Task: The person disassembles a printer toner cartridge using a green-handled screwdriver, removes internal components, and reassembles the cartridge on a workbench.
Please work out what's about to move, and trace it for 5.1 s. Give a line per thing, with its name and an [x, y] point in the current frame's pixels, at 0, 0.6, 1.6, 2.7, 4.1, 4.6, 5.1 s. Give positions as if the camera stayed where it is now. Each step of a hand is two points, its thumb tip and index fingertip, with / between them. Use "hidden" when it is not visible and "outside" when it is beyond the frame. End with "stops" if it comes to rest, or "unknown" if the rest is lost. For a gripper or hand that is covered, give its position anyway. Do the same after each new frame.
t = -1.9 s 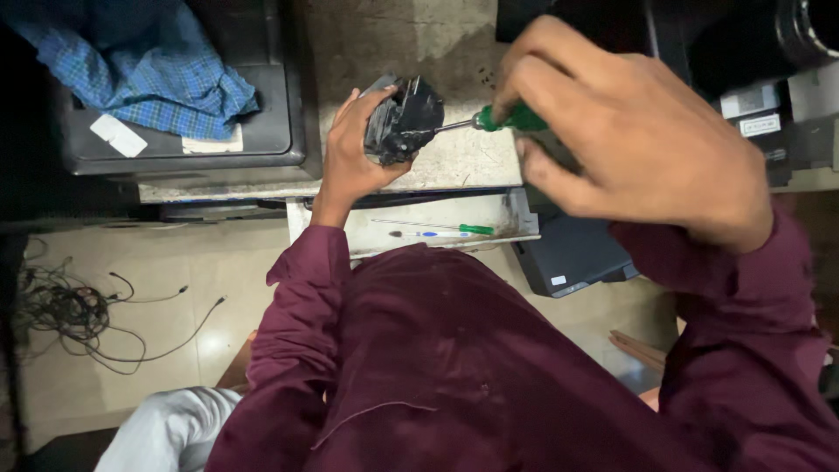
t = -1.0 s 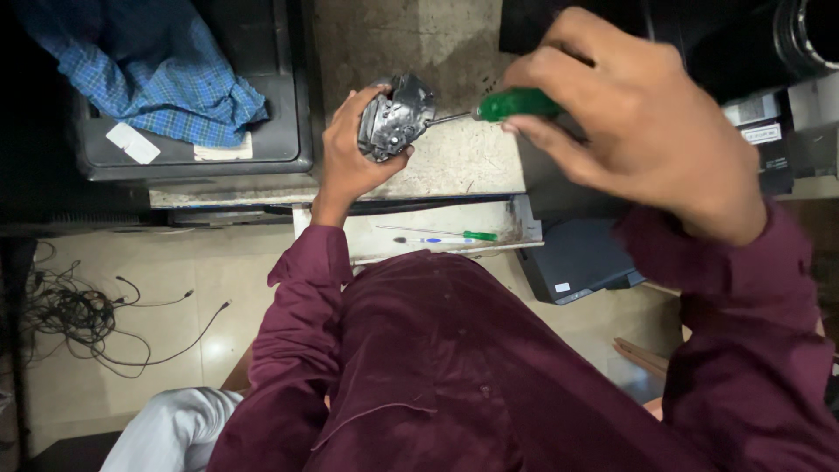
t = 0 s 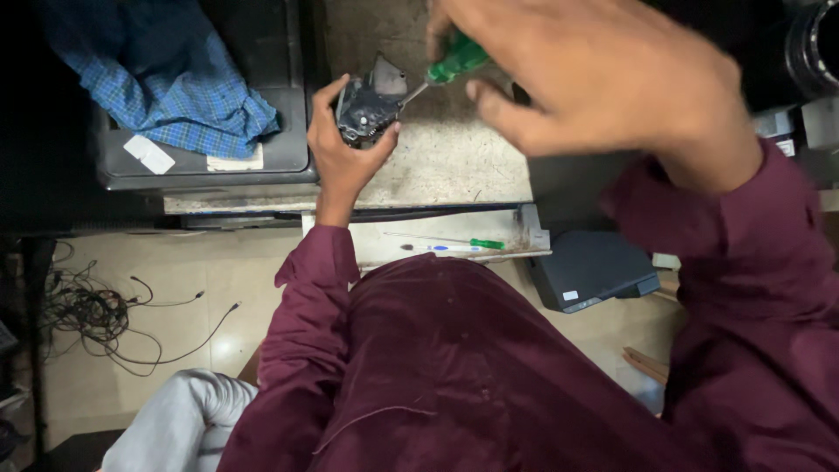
black toner cartridge: [371, 104] [361, 103] [408, 131] [408, 129] stops
large green-handled screwdriver: [439, 73] [407, 43] [506, 133] [492, 123] [503, 109] [493, 110] [489, 118]
left hand: [397, 123]/[346, 78] [392, 118]/[336, 77] [426, 152]/[387, 110] [428, 150]/[387, 106] [430, 144]/[389, 100] stops
right hand: [470, 91]/[449, 42] [422, 41]/[474, 42] [534, 158]/[550, 112] [520, 153]/[533, 110] [537, 145]/[532, 102] [516, 143]/[527, 97] [500, 143]/[533, 102]

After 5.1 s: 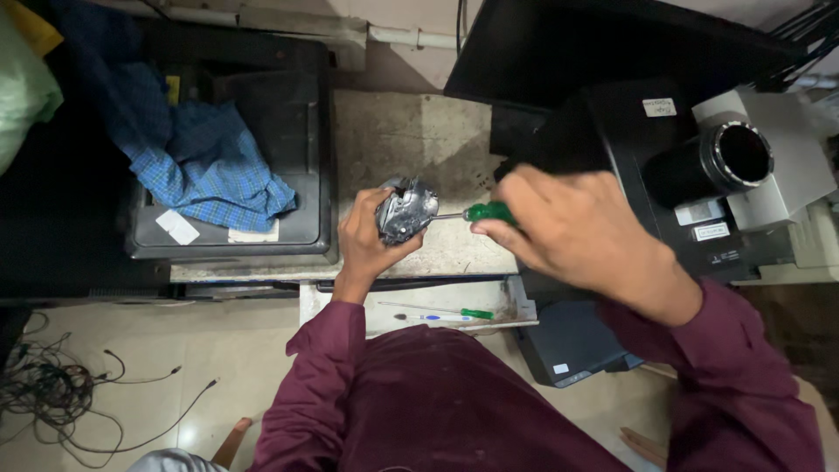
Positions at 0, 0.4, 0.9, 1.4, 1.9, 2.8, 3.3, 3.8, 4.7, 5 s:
black toner cartridge: [405, 211] [408, 210] [407, 210] [411, 213] [403, 205] [391, 207] [402, 215] [415, 222] stops
large green-handled screwdriver: [473, 214] [488, 197] [503, 208] [495, 206] [473, 205] [458, 198] [461, 197] [582, 178] [513, 277] [493, 207]
left hand: [422, 229]/[390, 192] [422, 230]/[390, 192] [421, 228]/[389, 192] [426, 236]/[396, 197] [419, 224]/[385, 188] [412, 225]/[378, 190] [418, 235]/[389, 198] [451, 256]/[434, 211] [460, 258]/[477, 240] [461, 260]/[475, 241]
right hand: [483, 234]/[507, 203] [499, 203]/[480, 190] [523, 210]/[499, 239] [527, 190]/[512, 206] [507, 199]/[488, 209] [512, 212]/[485, 195] [473, 203]/[489, 175] [614, 198]/[636, 186] [507, 281]/[507, 278] [491, 210]/[496, 201]

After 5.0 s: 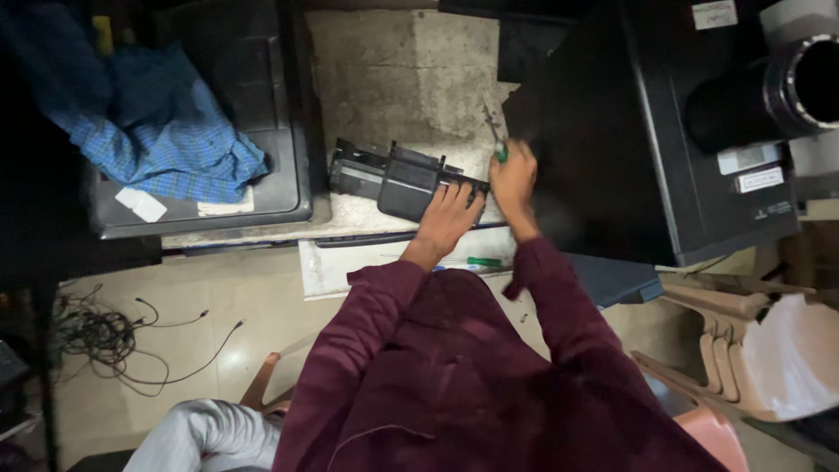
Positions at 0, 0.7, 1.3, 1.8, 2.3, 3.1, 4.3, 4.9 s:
large green-handled screwdriver: [499, 148] [478, 114] [469, 183] [452, 213] [470, 216] [474, 214] [485, 211] [487, 215]
left hand: [462, 215]/[477, 193] [436, 240]/[448, 207] [427, 206]/[427, 190] [411, 211]/[414, 203] [373, 192]/[375, 186] [380, 196]/[380, 191] [389, 202]/[390, 194] [397, 205]/[399, 192]
right hand: [497, 153]/[504, 141] [485, 126]/[486, 119] [445, 195]/[441, 194] [444, 224]/[433, 213] [499, 226]/[505, 217] [508, 217]/[513, 209] [517, 197]/[521, 198] [516, 200]/[516, 203]

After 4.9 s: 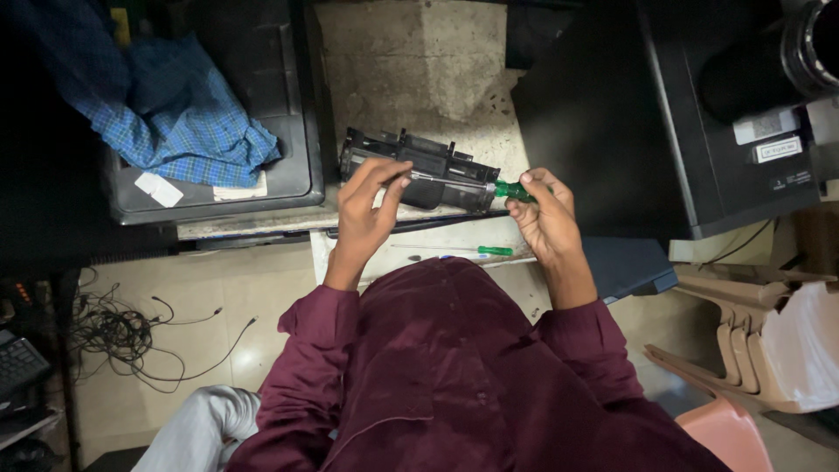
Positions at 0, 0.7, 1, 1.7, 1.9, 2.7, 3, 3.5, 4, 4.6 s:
black toner cartridge: [419, 172] [420, 157] [420, 152] [421, 149] [419, 153] [415, 157] [416, 157] [414, 156] [410, 149] [407, 147]
large green-handled screwdriver: [496, 189] [533, 189] [543, 198] [579, 210] [557, 211] [527, 205] [520, 207] [461, 216] [440, 205] [441, 210]
left hand: [406, 179]/[407, 165] [467, 187]/[480, 149] [469, 173]/[480, 148] [434, 176]/[405, 125] [440, 182]/[408, 131] [441, 185]/[407, 133] [438, 185]/[408, 134] [440, 184]/[402, 130] [430, 183]/[396, 126] [427, 175]/[390, 121]
right hand: [525, 175]/[526, 178] [571, 183]/[571, 187] [576, 198]/[579, 196] [623, 211]/[656, 202] [590, 212]/[626, 205] [558, 206]/[586, 193] [544, 212]/[570, 194] [490, 256]/[492, 221] [446, 230]/[459, 185] [451, 241]/[463, 205]

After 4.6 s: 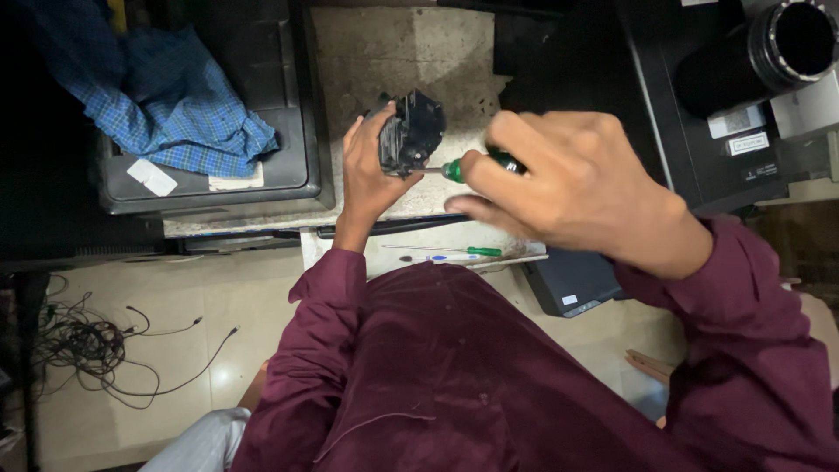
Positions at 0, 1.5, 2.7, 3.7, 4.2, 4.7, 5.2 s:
large green-handled screwdriver: [455, 170] [444, 152] [431, 165] [441, 161] [438, 156] [436, 150] [431, 159]
right hand: [464, 201]/[476, 164] [483, 186]/[448, 164] [486, 177]/[451, 160] [428, 201]/[449, 165] [465, 189]/[453, 163] [470, 178]/[446, 158] [487, 201]/[444, 179]

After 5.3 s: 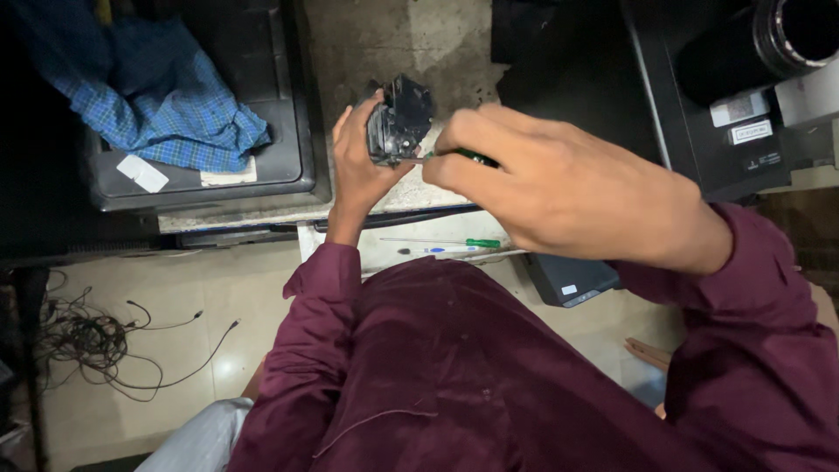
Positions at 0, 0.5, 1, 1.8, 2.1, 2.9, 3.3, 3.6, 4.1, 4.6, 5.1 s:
black toner cartridge: [397, 121] [399, 126] [390, 122] [382, 118] [370, 120] [382, 124] [414, 145] [447, 158] [455, 150] [416, 196] [415, 181]
large green-handled screwdriver: [446, 157] [422, 164] [419, 156] [411, 149] [422, 139] [494, 138] [496, 113] stops
left hand: [423, 153]/[378, 98] [423, 161]/[379, 104] [414, 151]/[370, 100] [405, 147]/[356, 97] [396, 147]/[344, 100] [403, 148]/[361, 99] [425, 163]/[395, 113] [459, 176]/[436, 118] [326, 168]/[322, 115] [435, 251]/[455, 239] [423, 229]/[443, 177]
right hand: [499, 194]/[440, 170] [503, 190]/[441, 171] [428, 193]/[437, 164] [454, 186]/[442, 157] [450, 164]/[471, 129] [488, 182]/[498, 170] [419, 196]/[428, 153] [400, 204]/[401, 164] [435, 199]/[427, 138] [410, 202]/[392, 162] [408, 204]/[386, 180]

